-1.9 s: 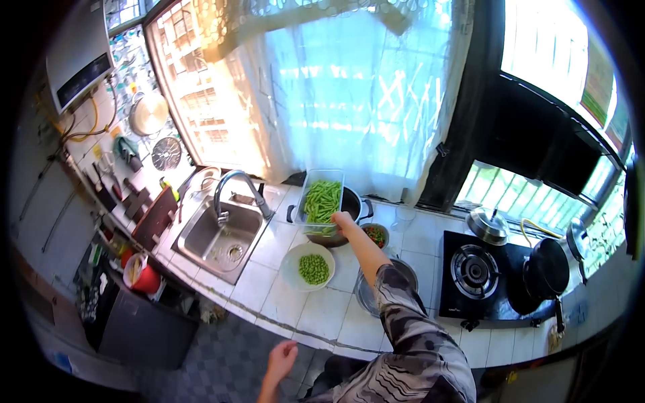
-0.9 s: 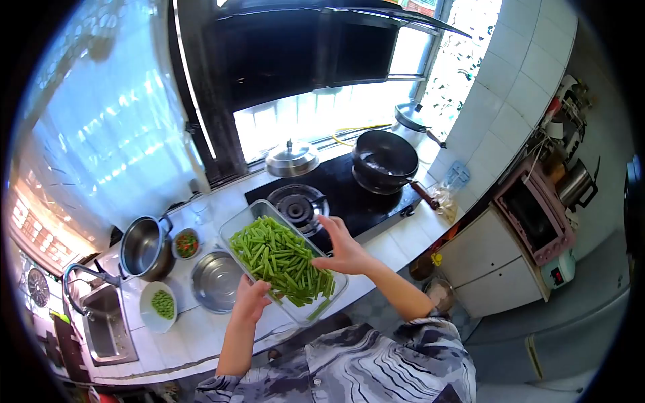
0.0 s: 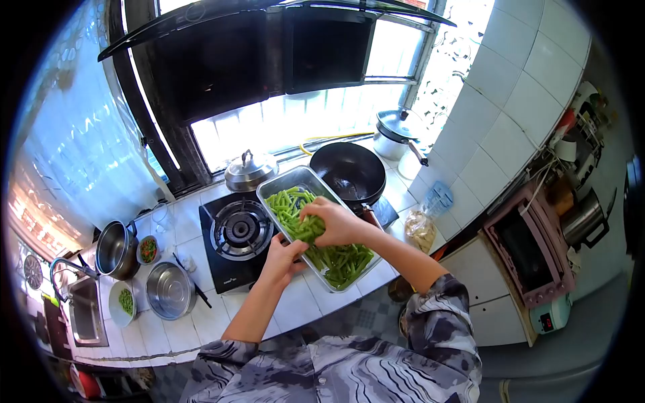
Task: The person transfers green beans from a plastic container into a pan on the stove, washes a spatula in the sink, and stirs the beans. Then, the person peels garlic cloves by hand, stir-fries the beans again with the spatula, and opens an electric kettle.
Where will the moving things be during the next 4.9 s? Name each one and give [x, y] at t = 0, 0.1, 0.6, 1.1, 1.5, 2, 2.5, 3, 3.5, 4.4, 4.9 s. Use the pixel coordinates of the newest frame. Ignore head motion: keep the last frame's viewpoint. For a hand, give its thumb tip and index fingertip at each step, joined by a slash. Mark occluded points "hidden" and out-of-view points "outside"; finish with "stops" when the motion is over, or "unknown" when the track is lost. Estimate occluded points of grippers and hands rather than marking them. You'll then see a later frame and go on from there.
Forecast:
clear plastic container: [319, 230] [322, 222] [330, 208] [320, 223] [301, 233] [297, 224] [331, 208] [330, 223] [301, 230] [327, 214] [317, 219]
cut green beans: [321, 238] [325, 230] [332, 214] [322, 232] [314, 250] [308, 234] [340, 218] [344, 238] [320, 256] [353, 173] [341, 180]
left hand: [305, 245]/[294, 231] [311, 237]/[296, 225] [319, 219]/[306, 214] [307, 238]/[295, 229] [286, 246]/[285, 237] [292, 240]/[290, 227] [318, 219]/[311, 213] [320, 235]/[314, 225] [289, 242]/[286, 238] [318, 224]/[314, 223] [301, 229]/[300, 229]
right hand: [318, 241]/[305, 220] [322, 222]/[314, 202] [350, 150]/[351, 138] [304, 191]/[300, 181] [321, 273]/[287, 239] [309, 246]/[300, 227] [347, 147]/[347, 132] [287, 213]/[281, 207] [334, 278]/[303, 250] [346, 186]/[349, 171] [344, 168]/[351, 150]

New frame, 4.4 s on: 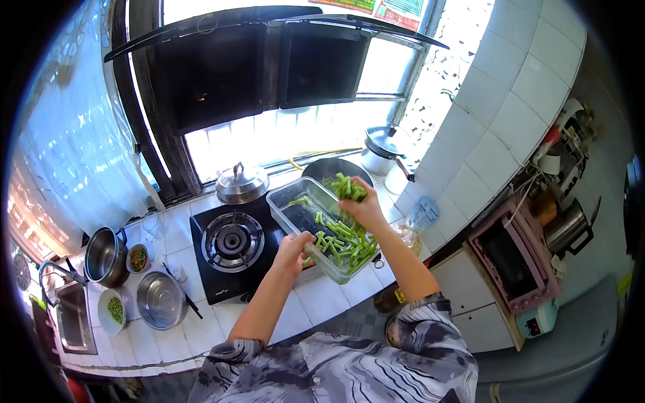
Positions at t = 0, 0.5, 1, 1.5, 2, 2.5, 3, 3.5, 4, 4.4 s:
clear plastic container: [322, 229] [311, 234] [316, 248] [304, 252] [299, 269] [306, 276] [302, 268] [290, 266] [300, 267] [308, 251]
cut green beans: [346, 189] [334, 194] stops
left hand: [312, 238]/[309, 237] [296, 243]/[295, 243] [300, 261]/[303, 262] [287, 270]/[286, 265] [280, 280]/[277, 272] [287, 286]/[286, 276] [282, 279]/[279, 269] [274, 274]/[274, 270] [278, 276]/[278, 273] [294, 260]/[293, 256]
right hand: [340, 203]/[343, 189] [337, 185]/[343, 167] [301, 292]/[298, 285] [290, 304]/[293, 300] [291, 237]/[281, 230] [287, 277]/[272, 262] [282, 267]/[267, 256] [297, 307]/[299, 297] [298, 318]/[285, 298] [312, 265]/[311, 250]

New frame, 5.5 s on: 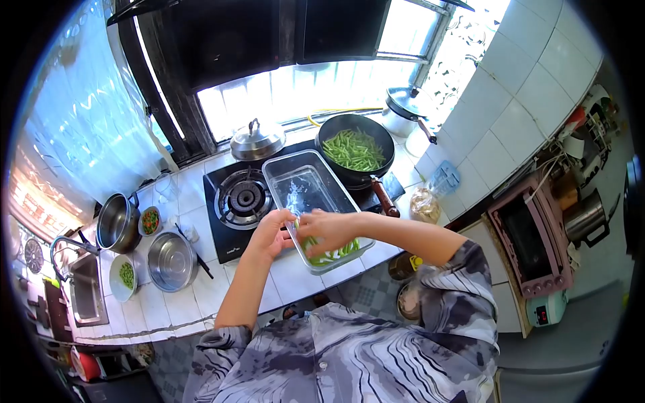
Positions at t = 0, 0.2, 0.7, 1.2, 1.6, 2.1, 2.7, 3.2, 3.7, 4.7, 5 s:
clear plastic container: [316, 209] [315, 210] [316, 213] [314, 211] [314, 214] [316, 217] [316, 204] [307, 196] [309, 200] [317, 207] [319, 209]
left hand: [291, 218]/[292, 213] [287, 215]/[289, 213] [286, 211]/[288, 208] [287, 206]/[288, 206] [289, 205]/[291, 209] [287, 208]/[288, 210] [288, 201]/[290, 205] [297, 207]/[279, 202] [299, 212]/[273, 209] [300, 211]/[288, 209] [302, 211]/[284, 214]
right hand: [313, 253]/[303, 243] [324, 251]/[312, 241] [307, 273]/[298, 274] [321, 274]/[316, 271] [300, 275]/[313, 274] [296, 250]/[306, 259] [351, 134]/[361, 126] [343, 223]/[339, 218] [345, 234]/[344, 232] [327, 251]/[320, 253] [336, 259]/[323, 254]

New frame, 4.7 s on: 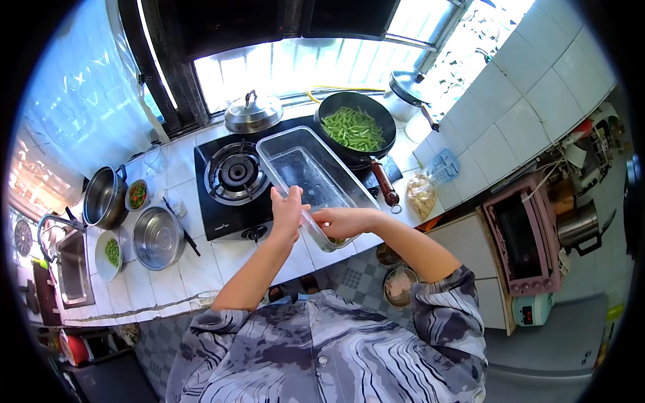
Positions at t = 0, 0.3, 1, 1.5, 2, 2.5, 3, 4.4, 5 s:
clear plastic container: [314, 185] [316, 187] [312, 180] [321, 177] [307, 178] [306, 178] [235, 228] [47, 276] [40, 269]
left hand: [297, 188]/[283, 186] [299, 189]/[278, 190] [294, 182]/[286, 182] [300, 177]/[295, 176] [288, 183]/[286, 183] [289, 186]/[283, 186] [200, 254]/[205, 247] [50, 287]/[39, 278] [40, 281]/[30, 269]
right hand: [323, 233]/[315, 235] [332, 242]/[318, 236] [330, 230]/[324, 222] [351, 133]/[351, 125] [331, 208]/[325, 189] [336, 192]/[333, 186] [301, 172]/[303, 145] [71, 294]/[72, 286] [72, 311]/[75, 305]

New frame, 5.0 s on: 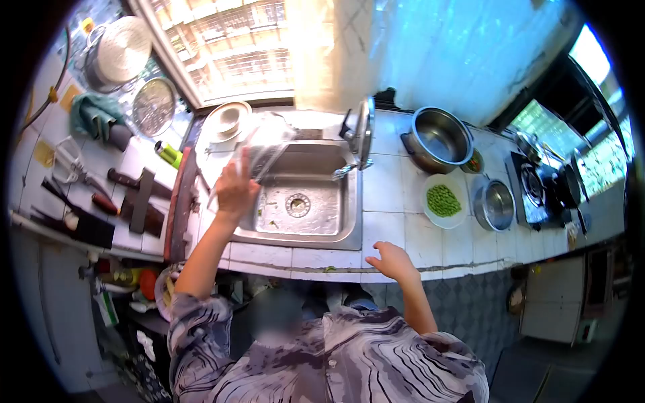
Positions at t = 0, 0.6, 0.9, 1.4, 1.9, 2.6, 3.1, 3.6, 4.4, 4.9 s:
clear plastic container: [254, 161] [379, 102] [449, 129] stops
black spatula: [202, 179] [202, 179] [202, 179] [202, 179] [202, 179] [202, 179] [202, 179] [202, 179] [191, 159] [272, 203]
faucet lever handle: [346, 123] hidden hidden hidden [360, 118] [344, 123] stops
left hand: [249, 183]/[243, 149] [388, 105]/[373, 104] [459, 127]/[452, 130] [468, 143]/[454, 139] [326, 271]/[324, 265] [322, 188]/[323, 183] [333, 171]/[335, 171] [268, 177]/[270, 178] [202, 176]/[202, 177] [269, 243]/[263, 237]
right hand: [369, 259]/[378, 249] [417, 252]/[424, 246] [448, 268]/[451, 261] [456, 278]/[459, 273] [365, 102]/[362, 107] [369, 134]/[367, 133] [316, 174]/[311, 176] [320, 173]/[318, 177] [324, 183]/[323, 185] [312, 182]/[313, 186]

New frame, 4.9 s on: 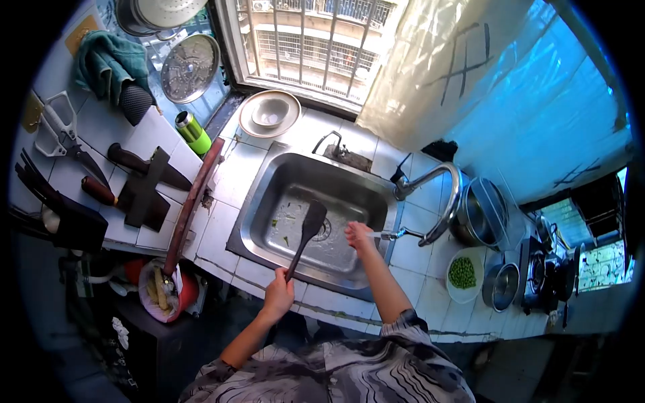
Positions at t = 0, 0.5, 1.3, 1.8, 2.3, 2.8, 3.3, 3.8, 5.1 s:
black spatula: [305, 238] [342, 248] [342, 247] [345, 241] [360, 243] [381, 270] [340, 259] [347, 273] outside
faucet lever handle: [401, 166] [401, 166] [401, 166] [401, 166] [401, 166] [401, 166] [402, 164] [416, 177] hidden
left hand: [292, 281]/[286, 272] [334, 287]/[330, 277] [336, 290]/[335, 273] [345, 286]/[339, 267] [366, 275]/[354, 259] [360, 222]/[353, 219] [328, 225]/[336, 225] [316, 231]/[320, 229] outside
right hand: [351, 222]/[350, 226] [340, 218]/[358, 214] [352, 217]/[355, 221] [345, 225]/[349, 226] [355, 217]/[351, 223] [379, 259]/[375, 246] [388, 175]/[393, 162] [378, 262]/[387, 249] outside

